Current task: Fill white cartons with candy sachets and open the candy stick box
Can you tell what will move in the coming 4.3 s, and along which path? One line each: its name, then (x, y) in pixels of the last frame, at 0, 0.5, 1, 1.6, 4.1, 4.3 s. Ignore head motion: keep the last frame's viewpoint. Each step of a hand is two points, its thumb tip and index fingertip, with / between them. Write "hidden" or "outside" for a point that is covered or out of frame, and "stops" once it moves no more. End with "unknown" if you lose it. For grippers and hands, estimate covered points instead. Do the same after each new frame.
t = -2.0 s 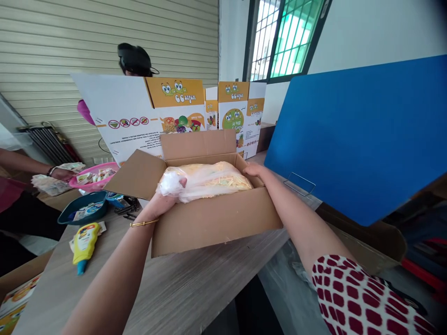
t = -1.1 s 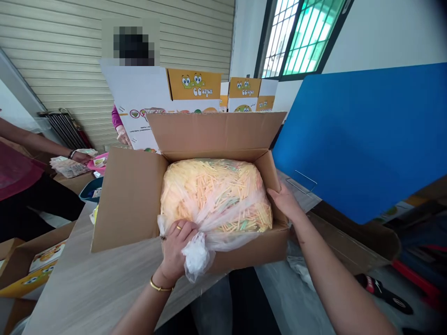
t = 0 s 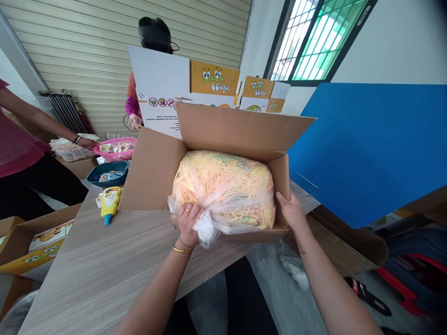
brown cardboard box: (223, 175) (222, 183) (227, 173) (224, 175) hidden (226, 198)
clear plastic bag of candy sticks: (222, 192) (218, 202) (223, 192) (223, 193) (220, 227) (223, 234)
left hand: (207, 212)/(205, 218) (196, 217)/(194, 224) (211, 215)/(210, 223) (211, 212)/(208, 220) (214, 237)/(210, 240) (215, 237)/(212, 241)
right hand: (278, 193)/(279, 190) (276, 214)/(280, 211) (278, 196)/(280, 194) (275, 198)/(278, 195) unknown

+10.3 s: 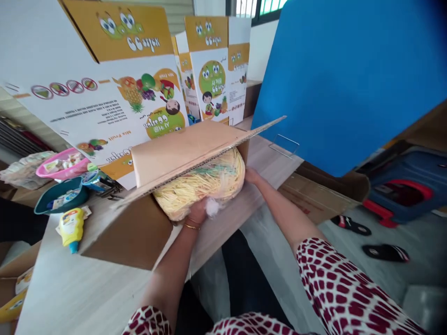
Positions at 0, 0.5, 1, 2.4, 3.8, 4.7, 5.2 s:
brown cardboard box: (192, 163) (194, 162) (194, 160) (186, 165) (193, 165) (176, 172) (176, 172)
clear plastic bag of candy sticks: hidden (197, 185) (199, 184) (198, 187) (203, 192) (199, 192) (200, 188)
right hand: (239, 174)/(237, 174) (240, 190)/(242, 189) (236, 198)/(242, 196) (231, 222)/(232, 221) (240, 201)/(243, 206) (265, 216)/(271, 223) (205, 232)/(207, 236)

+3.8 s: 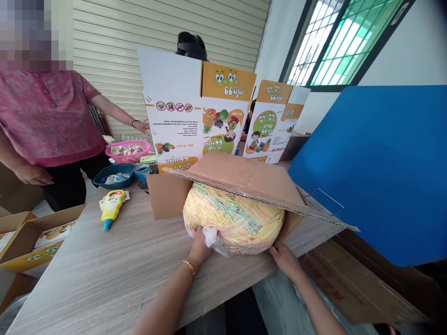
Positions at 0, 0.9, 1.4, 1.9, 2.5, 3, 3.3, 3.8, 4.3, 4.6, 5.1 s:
left hand: (210, 238)/(215, 236) (210, 237)/(215, 235) (211, 240)/(217, 236) (207, 246)/(209, 245) (204, 260)/(205, 256) (207, 257)/(208, 252) (202, 254)/(205, 248) (206, 239)/(208, 233) (200, 253)/(203, 244) (201, 254)/(203, 244) (200, 254)/(203, 249)
right hand: (269, 243)/(270, 251) (303, 274)/(309, 287) (231, 263)/(231, 269) (226, 260)/(224, 263) (218, 260)/(213, 259) (214, 260)/(209, 249) (210, 258)/(207, 252) (318, 243)/(360, 231) (225, 236)/(223, 222) (254, 243)/(257, 227) (259, 235)/(266, 219)

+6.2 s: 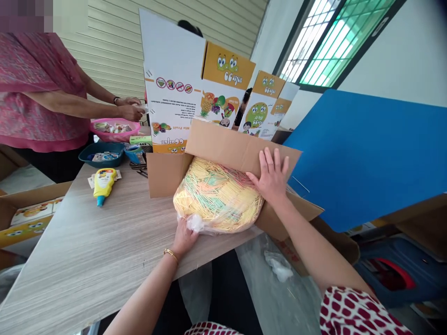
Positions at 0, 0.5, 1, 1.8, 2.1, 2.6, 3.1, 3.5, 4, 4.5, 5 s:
clear plastic bag of candy sticks: (218, 195) (219, 196) (218, 197) (203, 203) (211, 203) (223, 201) (228, 198) stops
left hand: (196, 226)/(199, 223) (196, 226)/(199, 220) (195, 227)/(197, 219) (192, 226)/(189, 226) (194, 228)/(193, 222) (198, 228)/(202, 222) stops

